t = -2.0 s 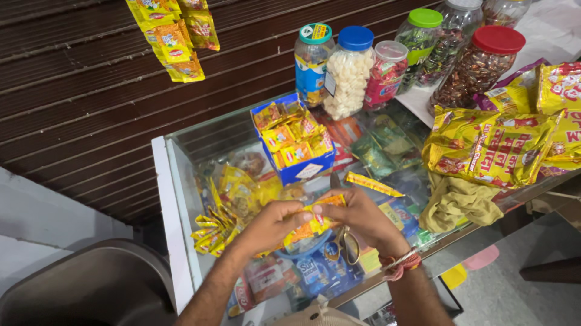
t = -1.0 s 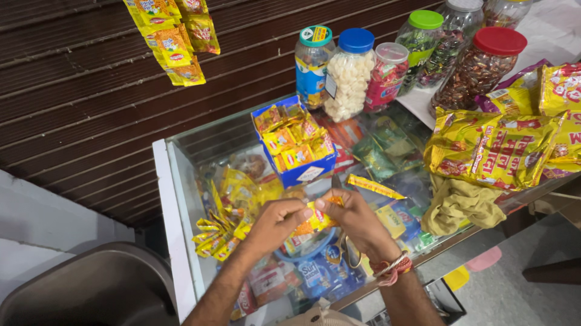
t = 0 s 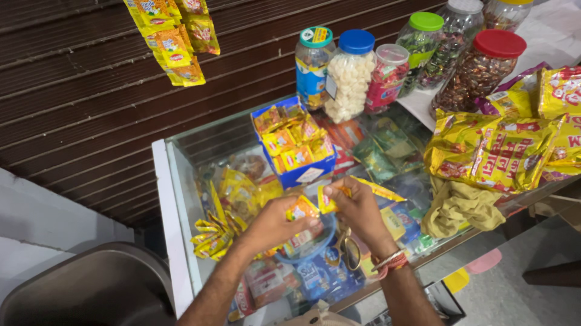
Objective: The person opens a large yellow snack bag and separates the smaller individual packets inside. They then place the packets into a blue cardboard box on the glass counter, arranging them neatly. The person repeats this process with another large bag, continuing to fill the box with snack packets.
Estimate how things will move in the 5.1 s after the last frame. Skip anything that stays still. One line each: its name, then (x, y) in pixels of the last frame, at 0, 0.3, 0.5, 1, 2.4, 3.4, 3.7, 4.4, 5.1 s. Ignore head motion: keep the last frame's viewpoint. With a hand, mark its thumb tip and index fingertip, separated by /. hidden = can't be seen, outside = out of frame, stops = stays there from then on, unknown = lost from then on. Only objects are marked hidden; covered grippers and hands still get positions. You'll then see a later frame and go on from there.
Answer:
strip of yellow snack packets: (300, 211) (284, 216) (292, 219) (290, 218) (295, 223) (296, 208) (298, 206) (304, 204) (307, 203)
small yellow snack packet: (329, 198) (362, 175) (341, 156) hidden hidden hidden hidden hidden hidden
small yellow snack packet: hidden hidden hidden hidden hidden (325, 192) (326, 191) (333, 189) (339, 188)
left hand: (313, 221)/(315, 210) (298, 225)/(297, 217) (298, 229)/(301, 219) (295, 224)/(290, 206) (303, 210)/(293, 218) (308, 199)/(297, 200) (309, 198)/(299, 198) (315, 198)/(306, 193) (321, 197)/(312, 191)
right hand: (329, 191)/(331, 197) (359, 162)/(357, 166) (338, 152)/(338, 143) (300, 173)/(300, 166) (318, 197)/(312, 202) (326, 181)/(322, 188) (327, 180)/(323, 186) (336, 178)/(330, 184) (341, 177)/(336, 182)

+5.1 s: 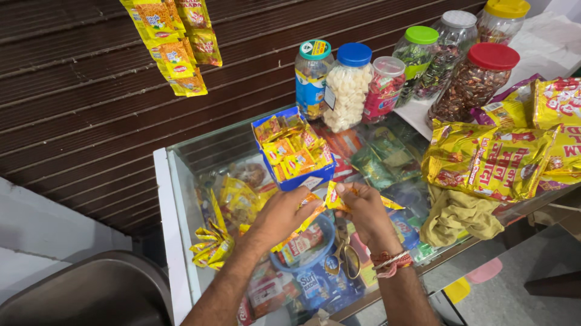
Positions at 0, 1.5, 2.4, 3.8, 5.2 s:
strip of yellow snack packets: (307, 212) (281, 216) (292, 223) (307, 220) (309, 218)
small yellow snack packet: (338, 197) (400, 180) hidden hidden hidden
left hand: (320, 206)/(311, 199) (298, 218)/(296, 212) (295, 231)/(287, 216) (307, 213)/(305, 213) (308, 209)/(297, 216)
right hand: (340, 186)/(335, 191) (405, 172)/(398, 177) (293, 193)/(292, 185) (310, 202)/(311, 209) (312, 200)/(311, 204)

